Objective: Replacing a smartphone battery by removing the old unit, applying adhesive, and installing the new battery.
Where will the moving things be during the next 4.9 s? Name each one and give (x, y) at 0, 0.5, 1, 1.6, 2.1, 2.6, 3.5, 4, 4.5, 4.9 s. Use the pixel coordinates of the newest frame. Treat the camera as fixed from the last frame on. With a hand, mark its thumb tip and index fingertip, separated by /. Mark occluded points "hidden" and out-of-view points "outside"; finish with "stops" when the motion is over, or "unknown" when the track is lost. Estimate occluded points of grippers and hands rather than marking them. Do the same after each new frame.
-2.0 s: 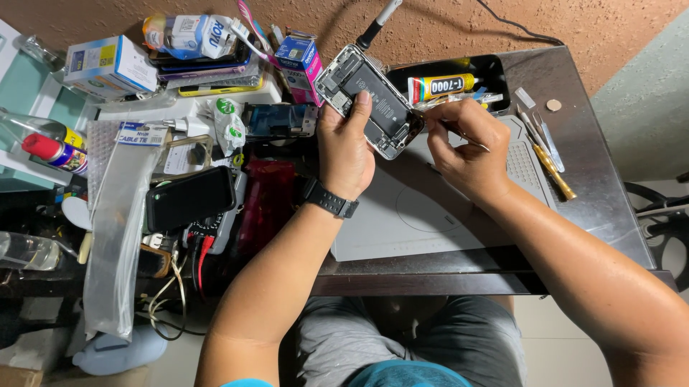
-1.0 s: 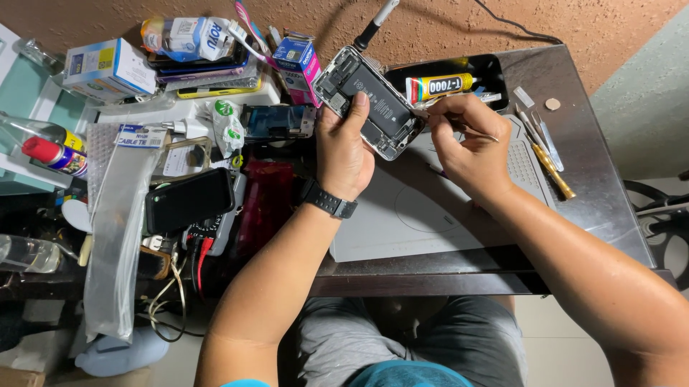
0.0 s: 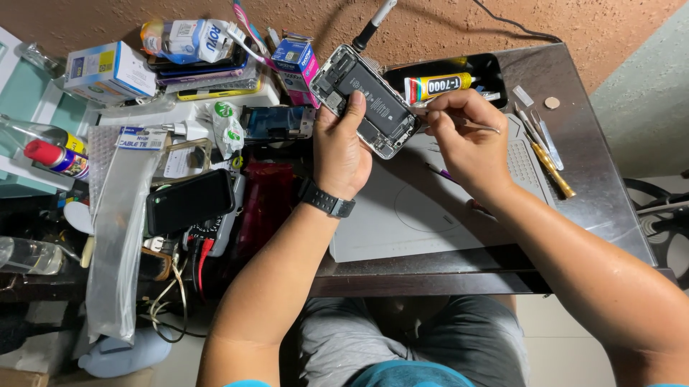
left hand: (361, 81)/(352, 76) (363, 84)/(351, 74) (357, 77)/(345, 68) (362, 82)/(351, 71) (366, 85)/(361, 78) (367, 81)/(359, 75) (369, 80)/(355, 67) (370, 88)/(361, 80) (368, 88)/(360, 80) (364, 97)/(360, 80)
right hand: (433, 110)/(431, 103) (438, 115)/(428, 111) (440, 116)/(431, 114) (434, 113)/(432, 110) (435, 113)/(430, 112) (428, 113)/(426, 109) (426, 116)/(426, 111) (428, 118)/(429, 116) (429, 118)/(429, 114) (428, 116)/(434, 121)

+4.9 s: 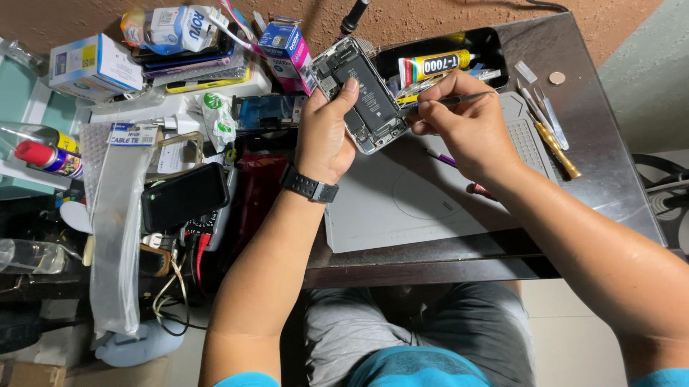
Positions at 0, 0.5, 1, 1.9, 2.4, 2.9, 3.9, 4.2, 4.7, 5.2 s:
opened smartphone chassis: (361, 96) (362, 96) (362, 93) (369, 87) (371, 88) (374, 88) (377, 89) (382, 91) (383, 93) (388, 99)
black phone battery: (367, 92) (369, 93) (370, 89) (376, 81) (378, 82) (381, 83) (380, 80) (385, 82) (386, 85) (392, 95)
thin metal pry tool: (452, 100) (453, 98) (455, 96) (459, 94) (463, 90) (458, 93) (455, 93) (454, 80) (457, 104) hidden
left hand: (354, 82)/(349, 64) (353, 81)/(349, 59) (361, 74)/(356, 62) (378, 119)/(372, 63) (377, 119)/(375, 76) (380, 120)/(377, 79) (381, 110)/(377, 73) (382, 115)/(383, 84) (387, 118)/(387, 79) (393, 128)/(394, 91)
right hand: (422, 99)/(427, 104) (423, 99)/(429, 101) (424, 101)/(427, 96) (433, 95)/(434, 91) (433, 94)/(440, 94) (426, 98)/(434, 96) (426, 93)/(428, 90) (465, 61)/(447, 79) (490, 40)/(471, 67) (407, 125)/(403, 103)

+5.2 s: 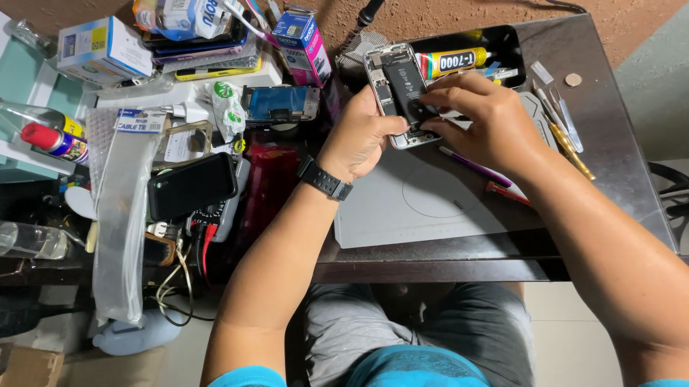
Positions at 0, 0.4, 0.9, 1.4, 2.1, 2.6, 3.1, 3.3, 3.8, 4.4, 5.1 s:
opened smartphone chassis: (404, 96) (402, 96) (402, 95) (402, 93) (395, 86) (379, 90) (390, 94) stops
black phone battery: (410, 91) (407, 88) (407, 86) (407, 81) (404, 77) (397, 88) (406, 92) (406, 91) (407, 90) (412, 88) (418, 86)
left hand: (408, 126)/(411, 87) (408, 121)/(408, 81) (408, 122)/(407, 84) (409, 120)/(407, 77) (397, 108)/(395, 74) (408, 109)/(402, 55) (406, 115)/(410, 56) stops
right hand: (425, 123)/(422, 100) (426, 113)/(421, 104) (430, 107)/(428, 103) (436, 102)/(431, 101) (432, 102)/(431, 88) (412, 124)/(422, 84) (406, 135)/(419, 80) (408, 133)/(421, 80) (419, 123)/(428, 75) (426, 117)/(433, 73) (434, 105)/(427, 74)

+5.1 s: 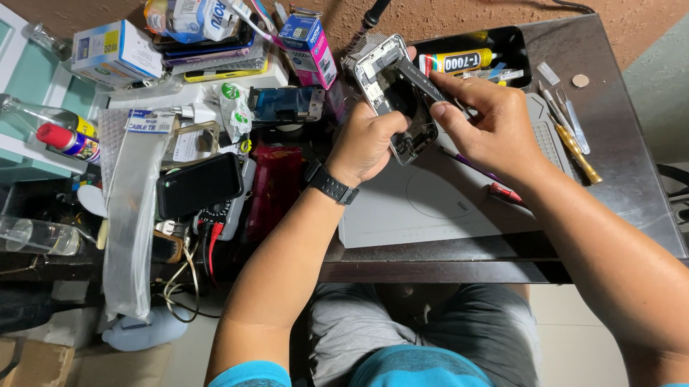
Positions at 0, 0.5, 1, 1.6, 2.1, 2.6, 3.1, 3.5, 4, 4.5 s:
opened smartphone chassis: (395, 99) (395, 98) (394, 100) (391, 99) (388, 99) (388, 101) (392, 104) (384, 110) (386, 117) (386, 122)
black phone battery: (422, 86) (432, 77) (437, 71) (460, 58) (457, 55) (447, 75) (528, 44) (565, 61) stops
thin metal pry tool: hidden hidden hidden hidden hidden (499, 63) (589, 24) (610, 40) stops
left hand: (409, 121)/(414, 56) (405, 124)/(407, 92) (400, 122)/(395, 91) (403, 116)/(408, 65) (399, 117)/(405, 60) (399, 119)/(411, 64) (399, 129)/(427, 66) (391, 135)/(415, 76) (393, 141)/(417, 85) (395, 144)/(420, 89)
right hand: (437, 106)/(431, 74) (451, 85)/(444, 119) (460, 75)/(447, 104) (486, 60)/(460, 65) (476, 64)/(458, 66) (466, 73)/(455, 74) (549, 40)/(543, 41) (586, 62)/(584, 55) (594, 45)/(583, 49) (592, 44)/(587, 51)

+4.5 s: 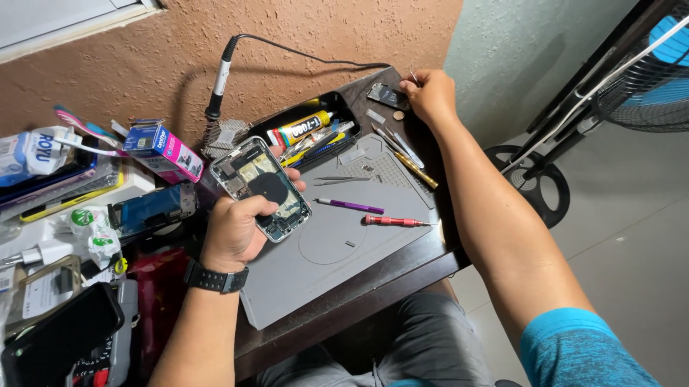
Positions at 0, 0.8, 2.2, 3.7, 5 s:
opened smartphone chassis: (261, 189) (282, 176) (290, 183) (294, 183) (261, 183)
thin metal pry tool: (415, 77) (310, 161) hidden hidden hidden
left hand: (275, 206)/(281, 153) (299, 198)/(298, 158) (302, 204)/(306, 168) (305, 208)/(304, 169) (272, 204)/(275, 143)
right hand: (404, 82)/(403, 87) (292, 163)/(284, 157) (312, 146)/(311, 157) (309, 146)/(303, 152) (415, 108)/(420, 115)

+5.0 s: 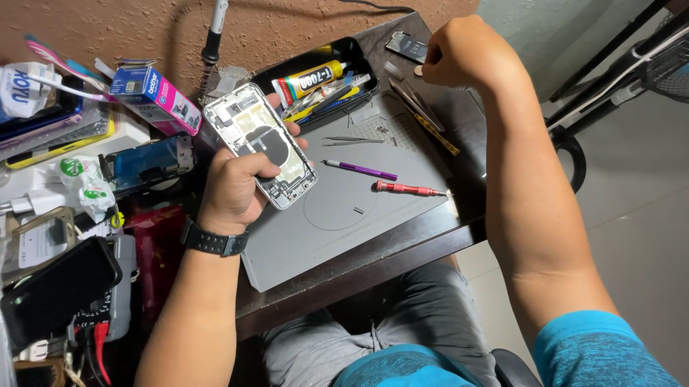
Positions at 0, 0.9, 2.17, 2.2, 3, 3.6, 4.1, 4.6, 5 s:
opened smartphone chassis: (261, 146) (259, 149) (242, 144) (241, 143) (263, 149) (267, 152) (267, 154) (254, 176) (246, 179)
metal tweezers: (353, 140) (353, 140) (353, 140) (353, 140) (353, 140) (345, 140) (317, 102) (304, 134) (286, 150)
left hand: (272, 170)/(277, 101) (189, 114)/(293, 101) (183, 108)/(272, 96) (182, 107)/(271, 95) (207, 107)/(293, 114) (216, 109)/(293, 120) (224, 109)/(296, 128) (231, 121)/(287, 157) (217, 123)/(257, 122)
right hand: (438, 67)/(443, 76) (415, 64)/(427, 48) (338, 69)/(332, 72) (334, 70)/(325, 74) (327, 116)/(324, 117) (357, 144)/(356, 135) (345, 104)/(321, 95) (321, 132)/(306, 124) (295, 152)/(289, 148)

